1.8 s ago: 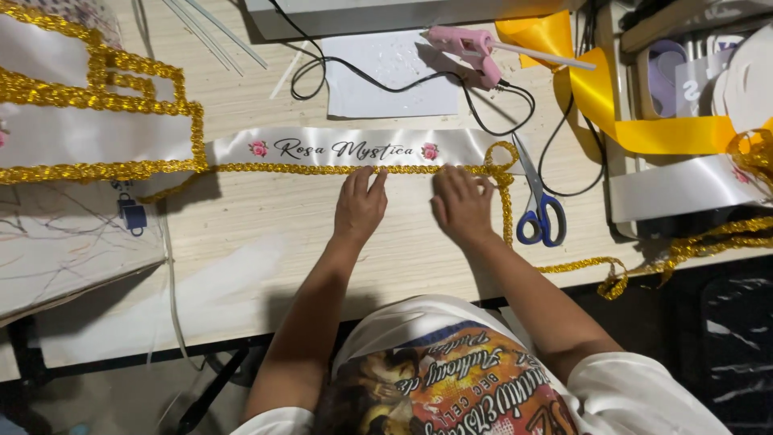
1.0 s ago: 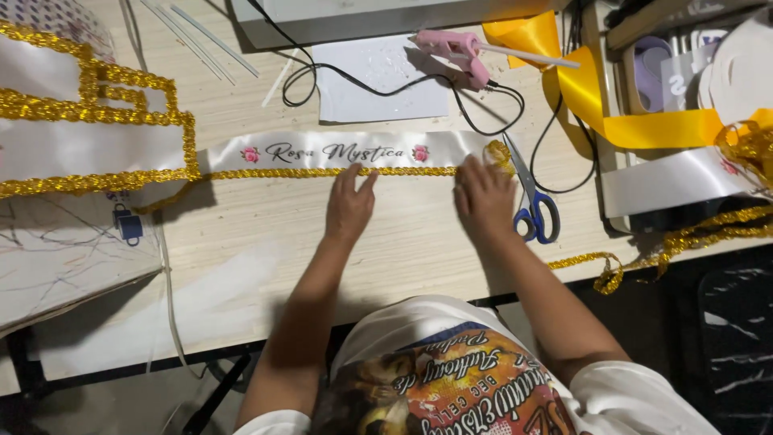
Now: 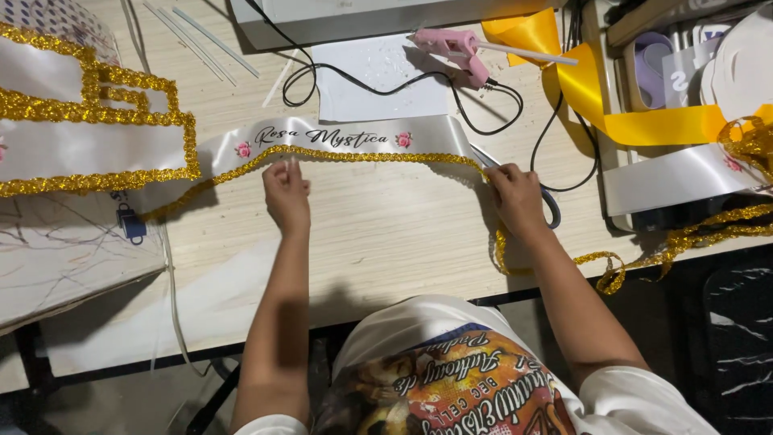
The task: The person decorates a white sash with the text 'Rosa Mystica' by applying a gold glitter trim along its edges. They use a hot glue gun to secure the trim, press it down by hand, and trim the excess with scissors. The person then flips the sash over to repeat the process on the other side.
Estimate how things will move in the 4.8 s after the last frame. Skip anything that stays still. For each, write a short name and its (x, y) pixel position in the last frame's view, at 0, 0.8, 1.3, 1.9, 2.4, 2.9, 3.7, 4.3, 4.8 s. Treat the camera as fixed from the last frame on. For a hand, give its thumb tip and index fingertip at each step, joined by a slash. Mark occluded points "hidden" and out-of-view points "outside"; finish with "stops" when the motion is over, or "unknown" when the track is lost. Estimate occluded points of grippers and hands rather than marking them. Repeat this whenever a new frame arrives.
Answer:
white 'Rosa Mystica' sash: (318, 137) (251, 137) (257, 144) (263, 141) (261, 142) (269, 143) stops
long gold glitter trim: (483, 170) (487, 170) (454, 161) (472, 199) (420, 205) (420, 198) (431, 180) stops
pink hot glue gun: (459, 48) (459, 48) (459, 48) (459, 48) (459, 48) (459, 48) (448, 39) outside (425, 136)
left hand: (298, 160)/(285, 165) (212, 146)/(217, 158) (238, 166)/(252, 192) (399, 168)/(393, 167) (368, 158)/(367, 155) (347, 157)/(353, 150) (382, 174)/(368, 168) stops
right hand: (494, 186)/(487, 171) (503, 176)/(503, 163) (464, 171)/(472, 150) (417, 204)/(413, 197) (416, 178)/(413, 154) (430, 180)/(428, 163) (453, 56)/(459, 43) (473, 38)/(480, 13) (436, 154)/(432, 146)

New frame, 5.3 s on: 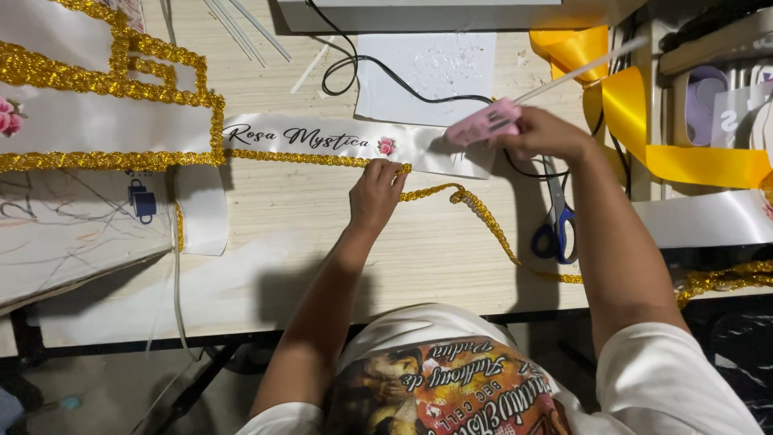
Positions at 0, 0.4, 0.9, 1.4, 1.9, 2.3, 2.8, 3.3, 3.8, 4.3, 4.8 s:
pink hot glue gun: (487, 123) (457, 141) (447, 144) (444, 145) (445, 145) (444, 146) (446, 147) (461, 147) (484, 150) (504, 151) (520, 150)
right hand: (497, 142)/(492, 131) (466, 160)/(462, 148) (461, 161)/(456, 147) (453, 163)/(453, 149) (454, 162)/(458, 150) (454, 163)/(456, 150) (456, 165)/(457, 150) (469, 166)/(472, 156) (494, 167)/(494, 158) (513, 169)/(513, 158) (529, 170)/(529, 155)

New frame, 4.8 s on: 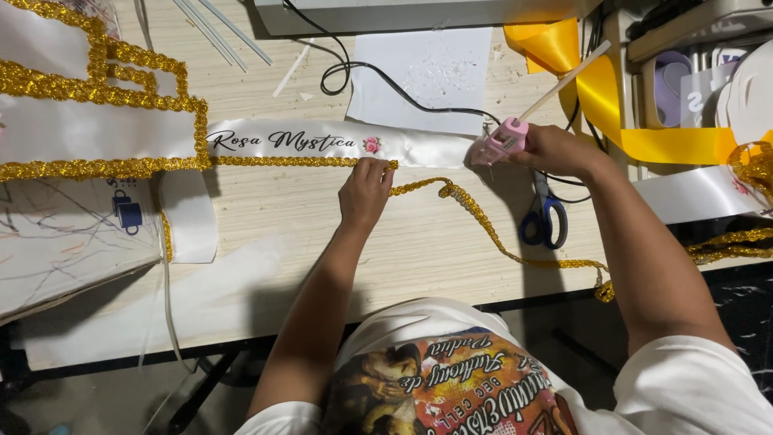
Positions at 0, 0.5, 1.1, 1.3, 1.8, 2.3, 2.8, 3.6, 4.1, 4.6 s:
long gold glitter trim: (447, 190) (448, 190) (448, 190) (449, 188) (458, 188) (454, 195) (416, 181) (460, 170) (482, 170) (483, 163)
pink hot glue gun: (502, 140) (525, 137) (477, 49) stops
left hand: (391, 171)/(384, 165) (391, 172)/(385, 166) (393, 174)/(386, 168) (394, 174)/(387, 167) (391, 179)/(387, 164) (402, 194)/(391, 160) (394, 176)/(406, 160) (395, 170)/(399, 160) stops
right hand: (512, 159)/(512, 145) (533, 156)/(531, 143) (473, 71)/(475, 65) (468, 75)/(472, 65) (403, 187)/(400, 178) (408, 191)/(400, 185) (441, 166)/(420, 172) (468, 170)/(463, 173) (484, 166)/(487, 163) (483, 160)/(488, 164)

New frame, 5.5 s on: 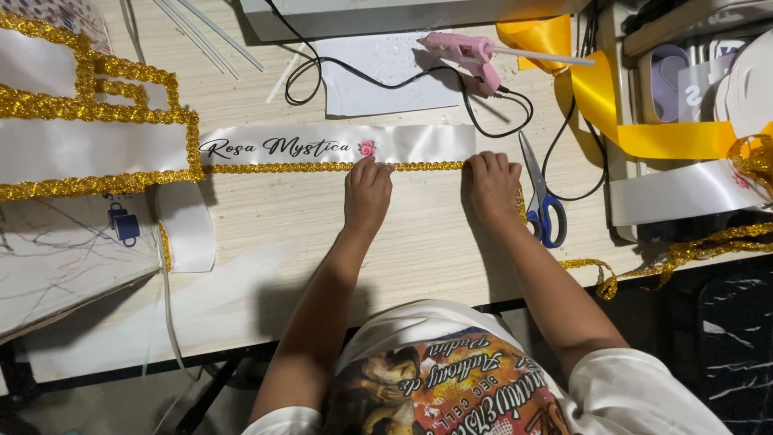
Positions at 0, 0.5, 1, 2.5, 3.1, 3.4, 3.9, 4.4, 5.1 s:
right hand: (468, 166)/(470, 160) (470, 184)/(475, 162) (470, 186)/(468, 165) (464, 177)/(458, 163) (425, 188)/(424, 170) (419, 189)/(419, 165) (408, 194)/(407, 165) (410, 195)/(414, 166) (417, 196)/(421, 167)

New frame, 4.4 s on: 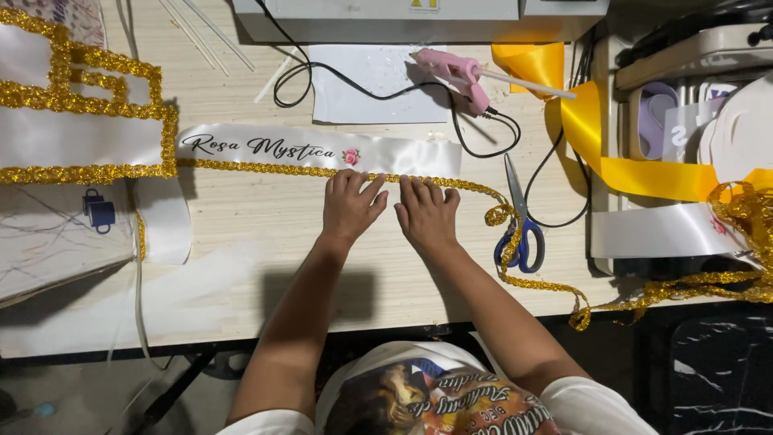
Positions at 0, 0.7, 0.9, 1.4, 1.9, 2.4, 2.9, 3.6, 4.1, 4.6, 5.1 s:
right hand: (398, 204)/(405, 176) (406, 205)/(411, 177) (406, 206)/(411, 178) (425, 204)/(430, 181) (432, 205)/(443, 180) (452, 205)/(457, 180) (450, 202)/(456, 179) (483, 188)/(481, 176) (401, 208)/(398, 186) (445, 202)/(452, 179) (451, 202)/(458, 180)

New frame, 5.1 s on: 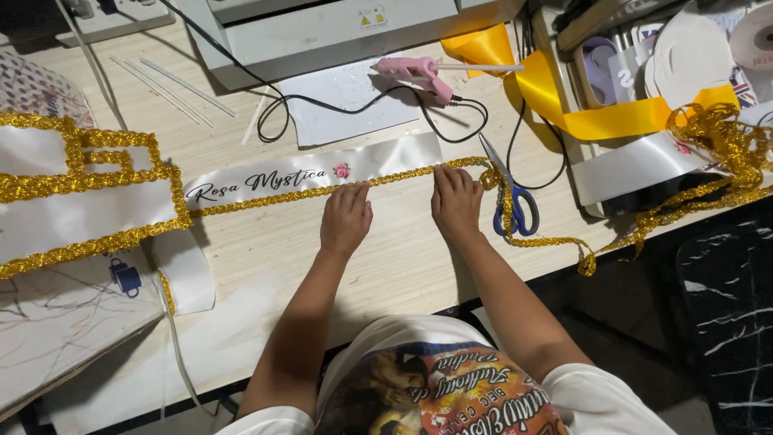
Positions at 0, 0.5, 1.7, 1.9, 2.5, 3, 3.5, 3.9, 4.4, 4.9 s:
white 'Rosa Mystica' sash: (258, 181) (262, 177) (255, 174) (258, 174) (282, 186) (279, 186) (279, 187) (277, 185) (271, 186) (269, 183)
long gold glitter trim: (452, 163) (443, 162) (437, 173) (424, 174) (422, 160) (424, 159) (446, 174) (429, 149) (408, 140) (409, 142)
blue-handled scissors: (510, 190) (510, 190) (510, 190) (510, 190) (510, 190) (510, 190) (510, 190) (506, 181) (546, 190) (426, 223)
left hand: (367, 202)/(366, 183) (375, 187)/(374, 182) (367, 168)/(374, 170) (362, 167)/(369, 167) (369, 199)/(411, 183) (408, 199)/(412, 214) (424, 172)/(427, 179) (407, 150)/(409, 159) (387, 145)/(388, 144) (392, 145)/(398, 134)
right hand: (437, 187)/(438, 165) (441, 171)/(445, 159) (458, 154)/(452, 148) (431, 166)/(426, 171) (425, 161)/(424, 167) (432, 157)/(430, 162) (466, 170)/(462, 171) (500, 210)/(518, 201) (535, 216)/(531, 203) (454, 283)/(411, 246)

